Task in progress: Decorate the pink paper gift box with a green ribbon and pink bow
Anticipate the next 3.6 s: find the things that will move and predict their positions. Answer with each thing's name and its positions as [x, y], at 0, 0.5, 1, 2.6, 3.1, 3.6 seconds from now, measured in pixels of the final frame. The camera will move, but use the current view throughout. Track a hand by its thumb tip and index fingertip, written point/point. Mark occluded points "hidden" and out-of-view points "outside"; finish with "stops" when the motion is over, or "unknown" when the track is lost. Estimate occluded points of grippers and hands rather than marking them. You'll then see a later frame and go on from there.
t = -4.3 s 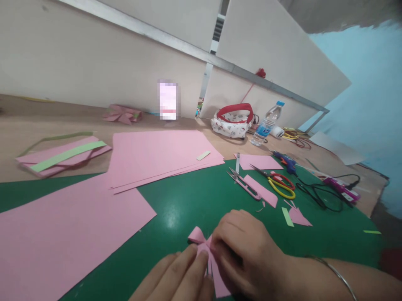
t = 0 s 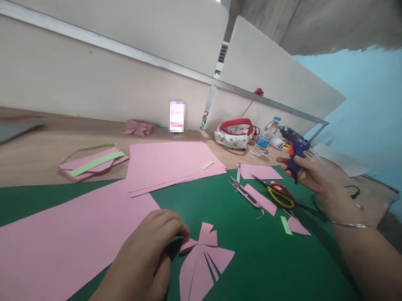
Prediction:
blue hot glue gun: [295, 149] [232, 214] hidden [302, 161] [296, 171] [288, 186]
left hand: [164, 251]/[186, 247] [176, 240]/[192, 251] [174, 239]/[188, 250] unknown
right hand: [291, 155]/[282, 161] [251, 233]/[236, 216] unknown

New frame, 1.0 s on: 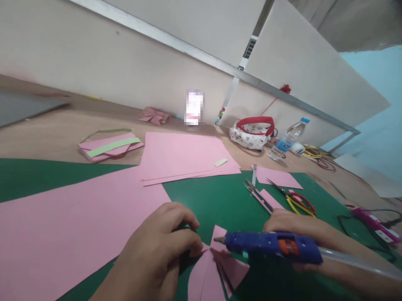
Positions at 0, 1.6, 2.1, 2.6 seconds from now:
pink paper bow: [212, 254] hidden [218, 258] [216, 266]
blue hot glue gun: hidden [339, 173] [337, 184] [333, 204]

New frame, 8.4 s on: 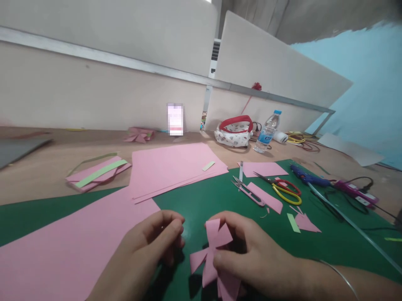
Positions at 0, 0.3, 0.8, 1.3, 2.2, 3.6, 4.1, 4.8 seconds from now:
pink paper bow: [212, 251] [211, 246] [217, 239] [217, 239] [199, 242] [192, 254] [192, 254] [196, 270]
right hand: [218, 263]/[206, 237] [217, 266]/[207, 235] [222, 255]/[213, 222] [224, 248]/[216, 227] [212, 271]/[200, 239] [211, 281]/[202, 295] [215, 279]/[205, 280] [207, 284]/[207, 298]

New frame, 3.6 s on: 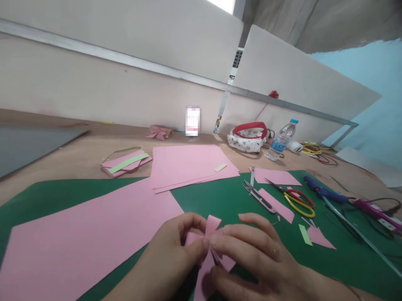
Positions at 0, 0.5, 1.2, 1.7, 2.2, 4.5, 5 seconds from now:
pink paper bow: [208, 242] [209, 243] [212, 256] [215, 266] [218, 263] [220, 267] [217, 250]
left hand: [206, 246]/[213, 235] [206, 249]/[212, 238] [217, 253]/[223, 258] [213, 258]/[219, 227] [220, 255]/[221, 234] unknown
right hand: [228, 266]/[218, 278] [233, 264]/[222, 265] [225, 267]/[224, 280] [224, 245]/[221, 254] [223, 244]/[219, 249] [223, 242]/[216, 238] [226, 253]/[228, 259]

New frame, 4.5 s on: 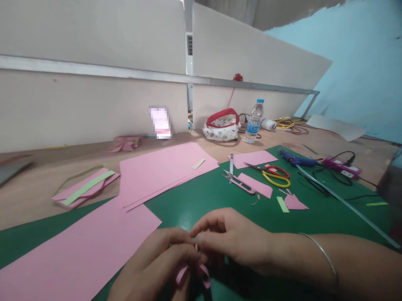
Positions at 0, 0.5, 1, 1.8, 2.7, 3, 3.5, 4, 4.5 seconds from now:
pink paper bow: [196, 269] [188, 254] [190, 246] [185, 234] [182, 231] [181, 231] [185, 239] [188, 238] [190, 240]
right hand: [197, 242]/[192, 240] [198, 254]/[201, 259] [198, 249]/[198, 250] [187, 284]/[201, 285] [182, 288]/[189, 222] [194, 246]/[188, 231] [190, 248]/[197, 247] [189, 250]/[194, 242] [192, 253]/[199, 247]

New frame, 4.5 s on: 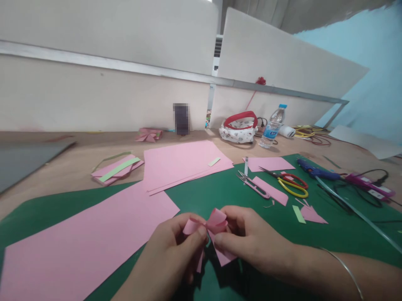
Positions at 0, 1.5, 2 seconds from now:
pink paper bow: [209, 229] [211, 254] [213, 252]
right hand: [212, 240]/[217, 237] [220, 248]/[218, 246] [221, 249]/[220, 251]

